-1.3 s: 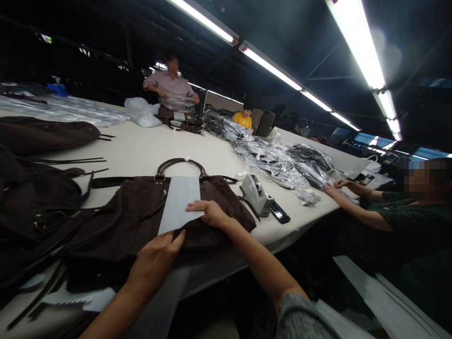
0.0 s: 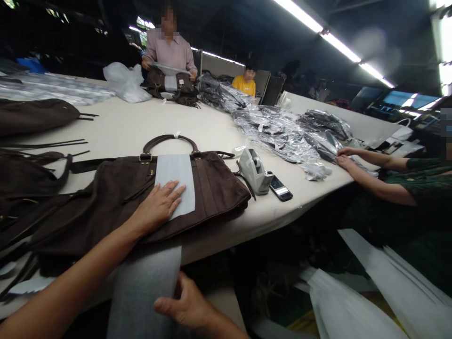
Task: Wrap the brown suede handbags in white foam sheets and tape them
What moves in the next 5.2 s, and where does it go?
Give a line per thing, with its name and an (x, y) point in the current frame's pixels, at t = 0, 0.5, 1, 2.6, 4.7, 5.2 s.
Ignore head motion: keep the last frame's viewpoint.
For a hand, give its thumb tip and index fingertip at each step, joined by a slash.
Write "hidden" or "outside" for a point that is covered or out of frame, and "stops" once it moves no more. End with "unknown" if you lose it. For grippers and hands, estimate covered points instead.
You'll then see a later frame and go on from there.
white foam sheet: (175, 190) (181, 262) (183, 271) (176, 201) stops
left hand: (180, 199)/(185, 187) (179, 199)/(185, 189) (183, 197)/(186, 186) (174, 212)/(180, 210) (174, 186)/(166, 194) (173, 184)/(168, 191)
right hand: (153, 311)/(158, 278) (209, 278)/(211, 288) (188, 321)/(196, 330) (177, 188)/(187, 198) (196, 205)/(195, 204) (196, 204)/(193, 205)

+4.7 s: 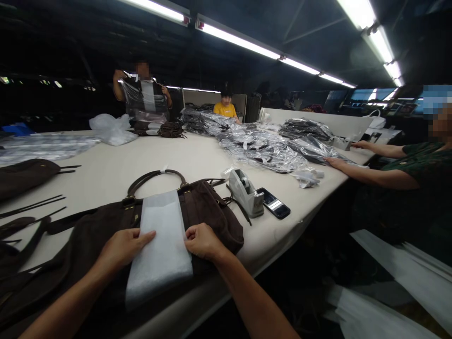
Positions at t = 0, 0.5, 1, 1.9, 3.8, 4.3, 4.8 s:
white foam sheet: (161, 243) (163, 244) (163, 245) (167, 242) (166, 235) hidden hidden
piece of clear tape: hidden hidden hidden hidden hidden (256, 192) (265, 207)
left hand: (157, 231)/(149, 242) (156, 229)/(152, 237) (154, 229)/(163, 222) (178, 236)/(174, 217) (177, 236)/(183, 220) unknown
right hand: (185, 247)/(183, 246) (185, 246)/(182, 248) (185, 246)/(182, 248) (180, 222)/(185, 217) (247, 187)/(251, 193) (260, 190)/(262, 196) (265, 207)/(270, 216)

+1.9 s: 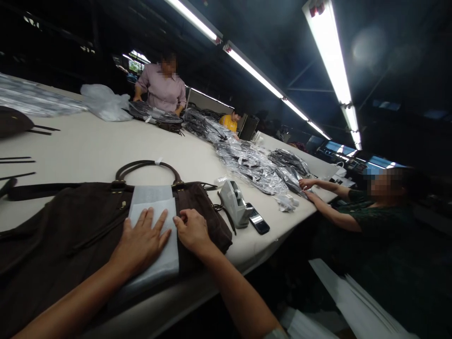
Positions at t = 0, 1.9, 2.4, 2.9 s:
piece of clear tape: hidden hidden (250, 205) (252, 220)
right hand: (174, 218)/(178, 214) (240, 199)/(242, 205) (254, 204)/(254, 209) (253, 220)/(255, 229)

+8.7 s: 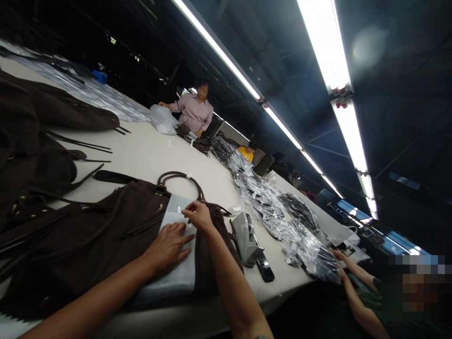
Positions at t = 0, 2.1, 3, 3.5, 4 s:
piece of clear tape: hidden (258, 261) (175, 205) (173, 210) (178, 214)
right hand: (181, 213)/(184, 213) (258, 262)/(257, 272) (174, 207)/(175, 206) (168, 215)/(171, 216) (176, 218)/(183, 216)

